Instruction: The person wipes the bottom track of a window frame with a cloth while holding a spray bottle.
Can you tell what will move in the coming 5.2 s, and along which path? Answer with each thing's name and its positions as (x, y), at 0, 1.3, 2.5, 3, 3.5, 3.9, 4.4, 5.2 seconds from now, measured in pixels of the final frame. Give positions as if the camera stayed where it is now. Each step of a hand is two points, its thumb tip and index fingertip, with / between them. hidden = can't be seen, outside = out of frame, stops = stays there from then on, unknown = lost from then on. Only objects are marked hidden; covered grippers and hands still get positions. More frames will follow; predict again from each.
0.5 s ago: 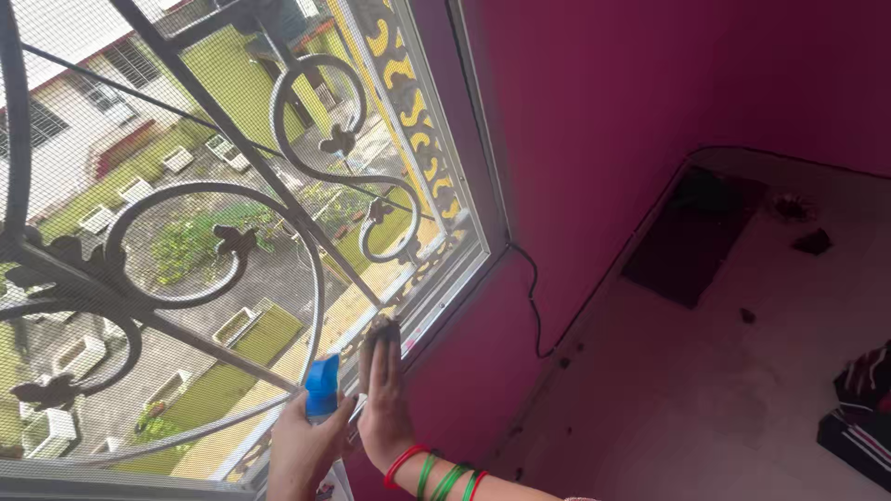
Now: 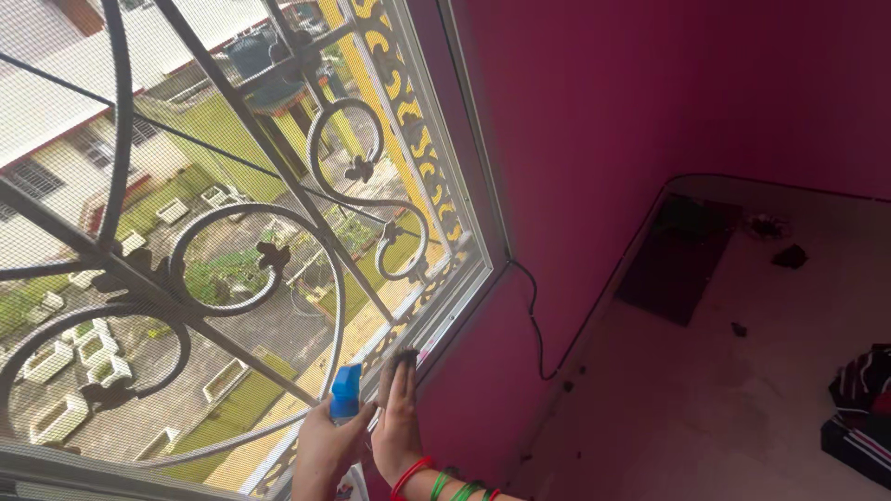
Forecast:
clear spray bottle with blue nozzle: (348, 452) (326, 490) (346, 496) (344, 497) outside outside outside (327, 490)
small grey-brown cleaning cloth: (394, 372) (378, 348) (387, 373) (392, 376) (387, 369) (381, 375) (382, 385) (388, 375)
left hand: (371, 406)/(358, 416) (356, 411)/(342, 422) (366, 432)/(355, 441) (363, 436)/(351, 443) (347, 460)/(335, 464) (345, 463)/(330, 466) (347, 460)/(337, 463) (348, 452)/(341, 439)
right hand: (383, 401)/(408, 355) (369, 390)/(394, 335) (384, 409)/(402, 357) (382, 411)/(404, 363) (378, 400)/(397, 358) (369, 406)/(380, 380) (365, 411)/(393, 369) (375, 397)/(405, 363)

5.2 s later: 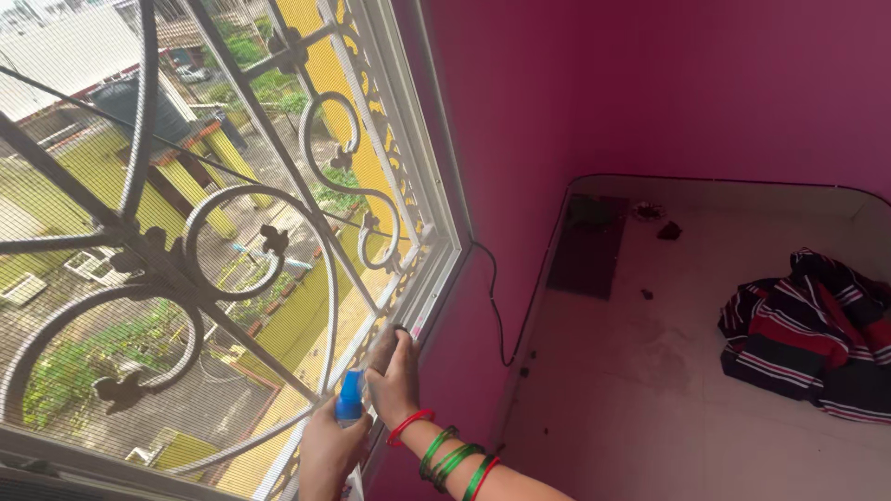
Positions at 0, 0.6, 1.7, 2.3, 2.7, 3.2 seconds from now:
clear spray bottle with blue nozzle: (349, 452) (340, 437) (348, 467) (346, 467) (343, 475) (343, 463)
small grey-brown cleaning cloth: (386, 347) (385, 353) (376, 331) (379, 334) (379, 342) (388, 350)
right hand: (377, 368)/(399, 334) (374, 377)/(391, 340) (364, 359)/(383, 317) (369, 358)/(388, 321) (365, 363)/(390, 327) (373, 368)/(401, 333)

